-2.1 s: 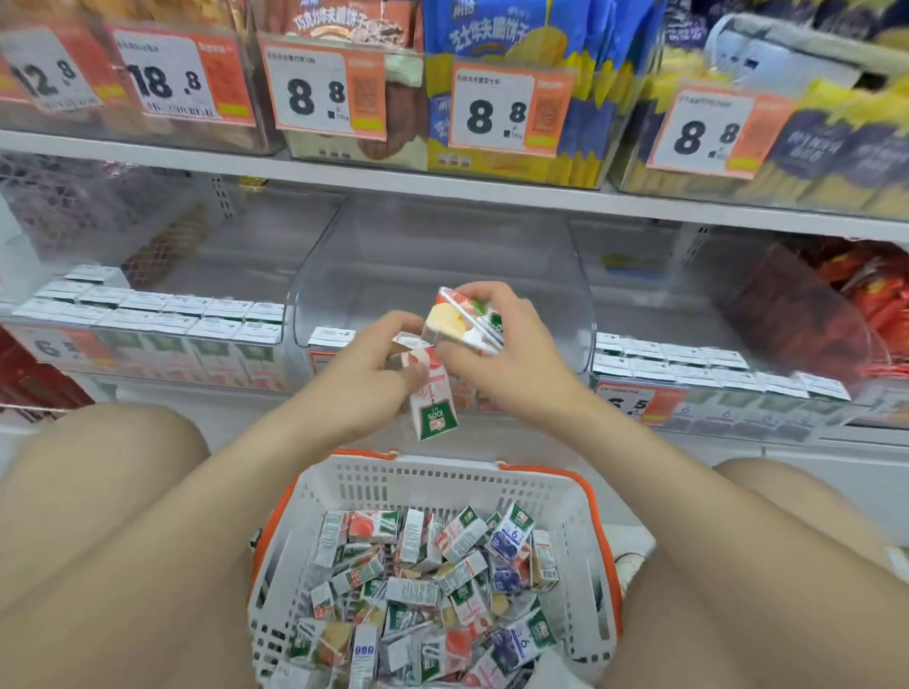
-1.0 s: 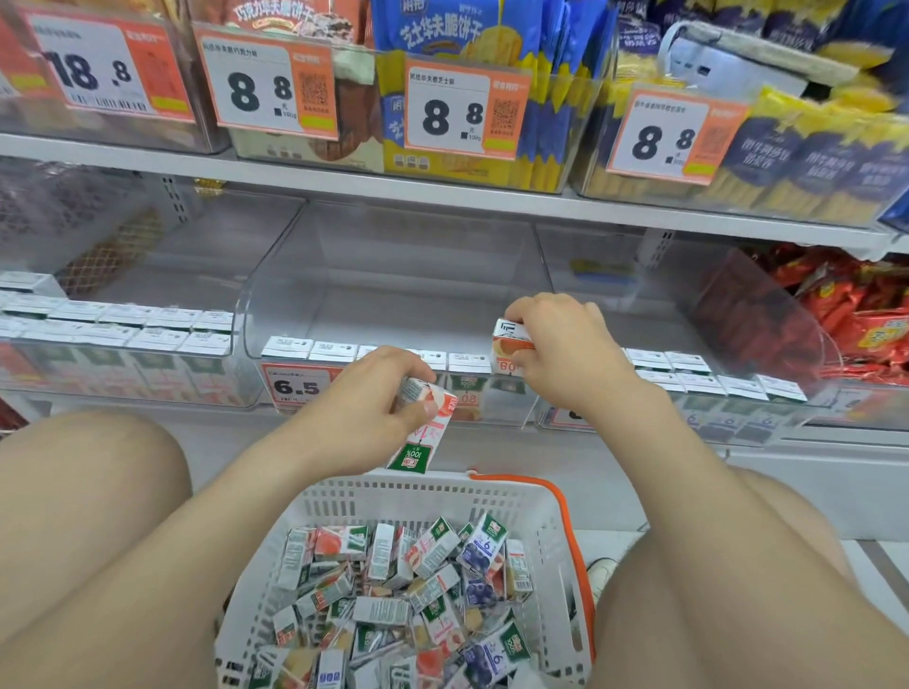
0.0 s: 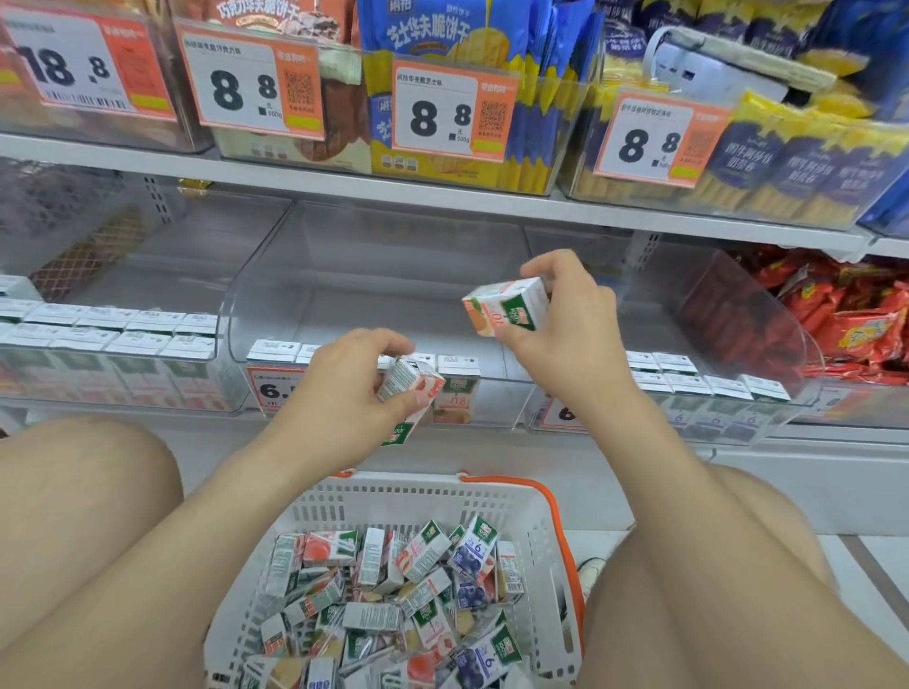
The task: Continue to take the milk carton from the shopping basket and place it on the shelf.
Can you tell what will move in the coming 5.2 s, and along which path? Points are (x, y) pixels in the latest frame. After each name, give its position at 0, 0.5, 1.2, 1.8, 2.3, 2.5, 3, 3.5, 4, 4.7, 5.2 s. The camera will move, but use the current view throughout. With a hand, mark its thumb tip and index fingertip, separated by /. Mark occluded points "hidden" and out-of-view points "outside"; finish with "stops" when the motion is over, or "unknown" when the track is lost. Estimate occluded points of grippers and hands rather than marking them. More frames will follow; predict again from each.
orange juice carton: (506, 308) (493, 393) stops
pink peach drink carton: (408, 399) (410, 425) (308, 348) (76, 267) (22, 279) (28, 291) (43, 291) stops
purple grape drink carton: (474, 546) (474, 546) (474, 546) (474, 546) (474, 546) (474, 546) (474, 546) (474, 546) hidden hidden (396, 480)
left hand: (428, 388)/(414, 344) (423, 411)/(425, 380) (262, 329)/(278, 304) (80, 368)/(49, 321) (92, 410)/outside (98, 412)/outside (106, 445)/(89, 398) (256, 668)/(267, 665) outside/(308, 643) (307, 648)/(302, 608) (378, 515)/(368, 503)
right hand: (500, 326)/(523, 276) (546, 382)/(518, 380) (320, 386)/(330, 359) (94, 284)/(66, 227) (27, 285)/(30, 270) (17, 302)/(40, 284) (110, 362)/(105, 376) (376, 608)/(377, 619) (448, 587)/(435, 538) (461, 558)/(458, 524) (406, 484)/(389, 480)

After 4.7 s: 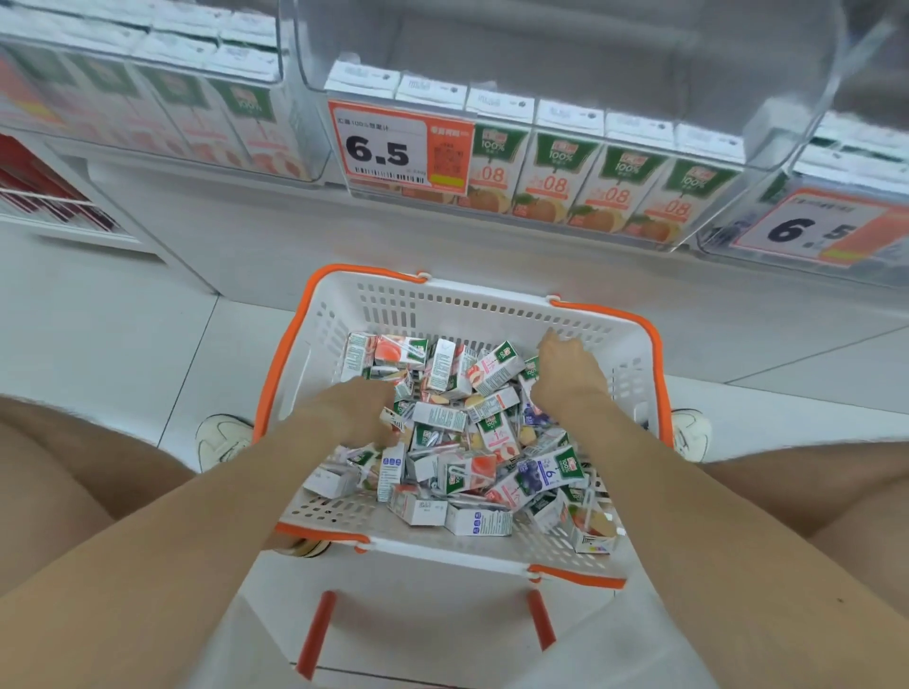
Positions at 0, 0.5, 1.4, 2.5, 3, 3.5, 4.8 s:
purple grape drink carton: hidden (508, 297) (759, 88) outside outside stops
orange juice carton: hidden (459, 333) (589, 137) (769, 268) (782, 175) (594, 68) (376, 62)
left hand: (398, 437)/(391, 403) (493, 332)/(478, 317) (674, 25)/(648, 16) (835, 297)/(841, 240) (846, 80)/(816, 129) (583, 36)/(587, 63) (396, 226)/(372, 197)
right hand: (551, 385)/(553, 353) (525, 301)/(503, 294) (759, 69)/(748, 19) outside outside outside (486, 235)/(473, 241)

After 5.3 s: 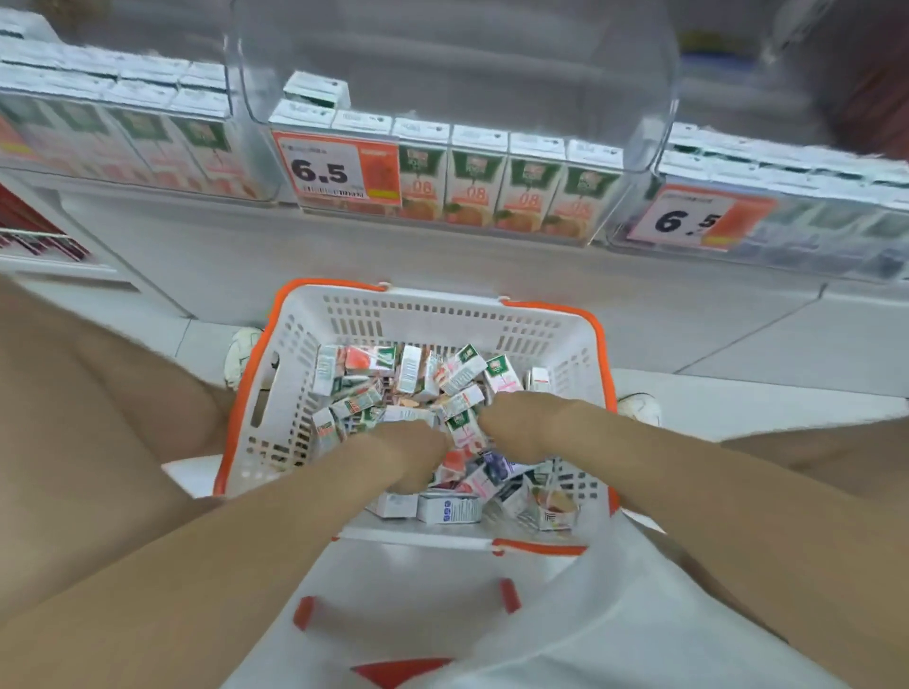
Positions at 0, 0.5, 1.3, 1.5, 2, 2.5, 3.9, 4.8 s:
purple grape drink carton: (497, 466) (500, 464) (507, 349) (537, 305) (826, 135) outside outside hidden
pink peach drink carton: hidden hidden (446, 348) (482, 316) (686, 238) (860, 233) (598, 59) outside
left hand: (419, 462)/(429, 460) (402, 494)/(404, 484) (452, 328)/(449, 304) (484, 292)/(485, 275) (696, 230)/(705, 185) (861, 227)/(867, 194) outside (77, 69)/(35, 86)
right hand: (516, 429)/(517, 439) (550, 464)/(518, 433) (501, 345)/(511, 308) (526, 276)/(540, 254) (873, 66)/(833, 91) outside (605, 52)/outside outside

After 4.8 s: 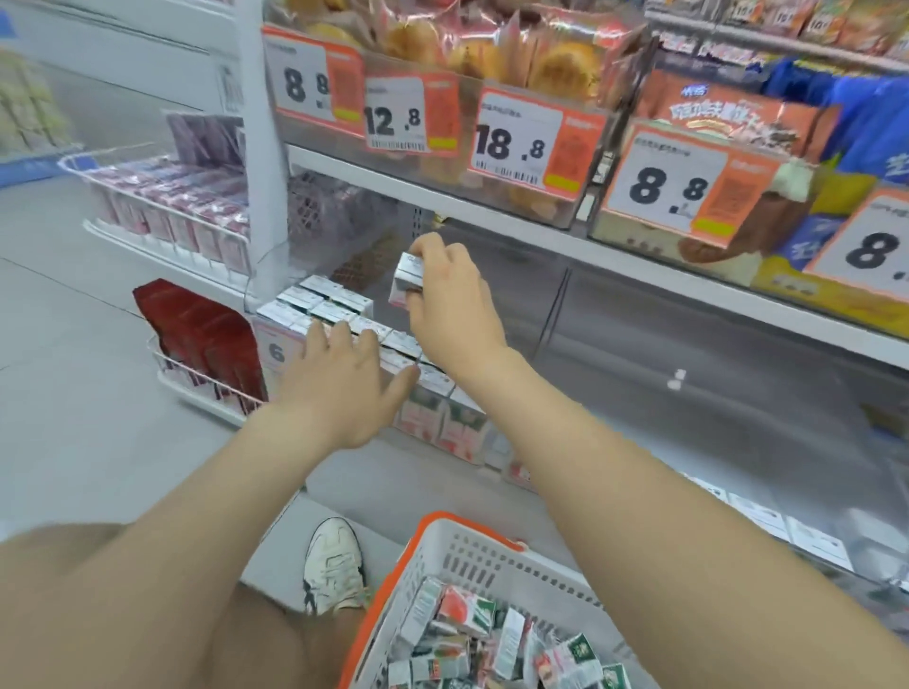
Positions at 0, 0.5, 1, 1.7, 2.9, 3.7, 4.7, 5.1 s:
pink peach drink carton: (408, 281) (381, 315) stops
purple grape drink carton: outside outside outside outside outside outside (692, 626) outside
pink peach drink carton: hidden hidden hidden hidden outside outside (653, 633) (875, 628)
left hand: (410, 364)/(360, 351) (399, 400)/(369, 362) (468, 660)/(448, 652) outside (426, 682)/(431, 656) outside/(435, 666) (661, 594)/(663, 581) outside/(877, 578)
right hand: (422, 293)/(417, 257) (404, 318)/(400, 320) (528, 635)/(510, 654) outside outside outside (698, 563)/(672, 552) outside

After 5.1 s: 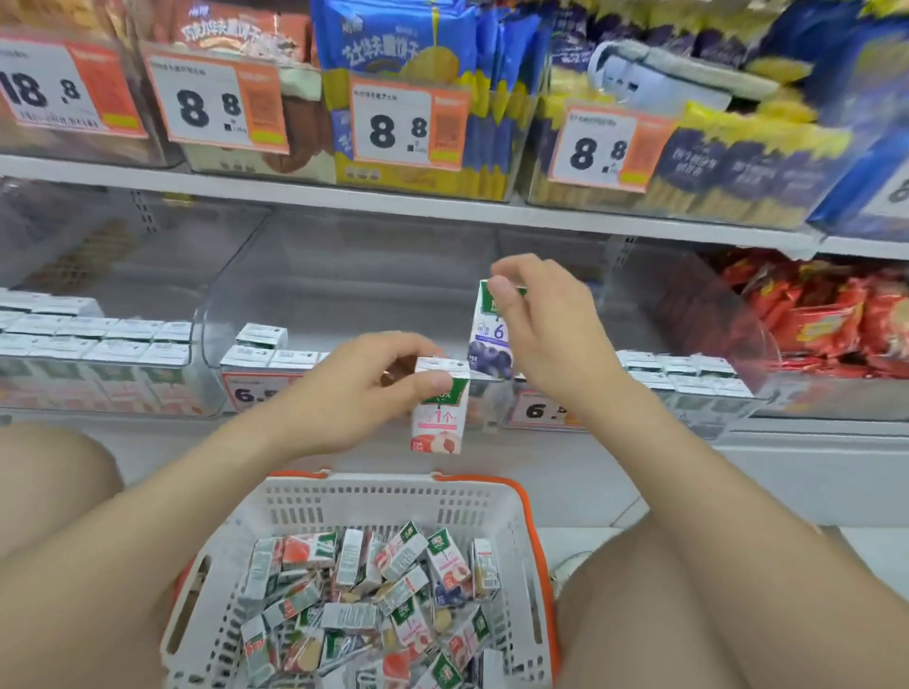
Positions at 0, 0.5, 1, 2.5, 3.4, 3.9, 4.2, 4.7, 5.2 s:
purple grape drink carton: (494, 330) (527, 317) (525, 333) stops
pink peach drink carton: (439, 406) (503, 425) (479, 388) (96, 283) (104, 312) stops
pink peach drink carton: hidden hidden hidden hidden hidden hidden hidden (338, 629) (300, 494)
pink peach drink carton: hidden hidden hidden hidden hidden hidden hidden (384, 619) (360, 464)
left hand: (447, 372)/(447, 374) (522, 420)/(515, 404) (482, 363)/(483, 356) (146, 405)/(87, 352) (256, 579)/(256, 561) (317, 677)/(318, 665) (338, 686)/(331, 654) (334, 656)/(338, 615) (315, 454)/(297, 474)
right hand: (503, 281)/(497, 280) (543, 319)/(536, 310) (552, 282)/(530, 279) (109, 281)/(118, 263) (287, 523)/(300, 532) (398, 651)/(388, 651) (391, 681)/(365, 653) (394, 600)/(383, 601) (317, 505)/(358, 463)

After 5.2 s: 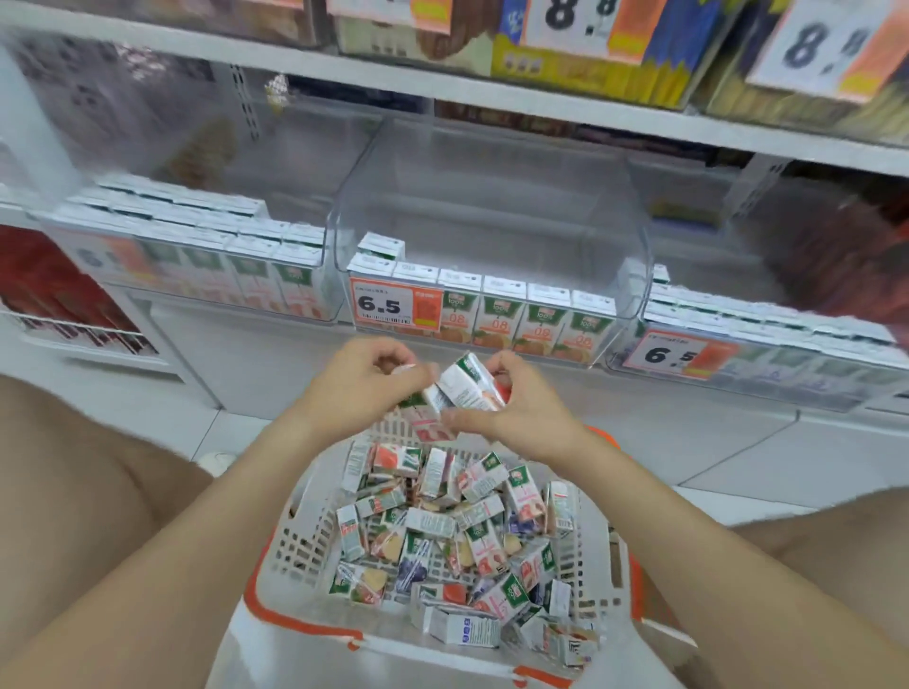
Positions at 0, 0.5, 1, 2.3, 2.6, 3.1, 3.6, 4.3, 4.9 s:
pink peach drink carton: (422, 403) (446, 327) (419, 287) (277, 213) stops
pink peach drink carton: (473, 385) (489, 294) (486, 283) (308, 217) (321, 220) stops
white and green drink carton: hidden hidden hidden hidden hidden hidden hidden (441, 582) (460, 464)
purple grape drink carton: (469, 628) (469, 628) (469, 628) (469, 628) (469, 628) (469, 628) (469, 628) (470, 619) (518, 444)
left hand: (437, 368)/(417, 385) (455, 261)/(446, 307) (401, 249)/(407, 267) (265, 231)/(281, 212) (280, 238)/(279, 234) (405, 474)/(393, 468) (420, 596)/(426, 591) (429, 586)/(440, 559) (462, 445)/(476, 439)
right hand: (439, 415)/(472, 383) (472, 282)/(476, 281) (493, 260)/(488, 225) (326, 215)/(316, 207) (328, 226)/(325, 222) (461, 469)/(469, 478) (506, 578)/(509, 588) (473, 640)/(487, 611) (503, 425)/(510, 429)

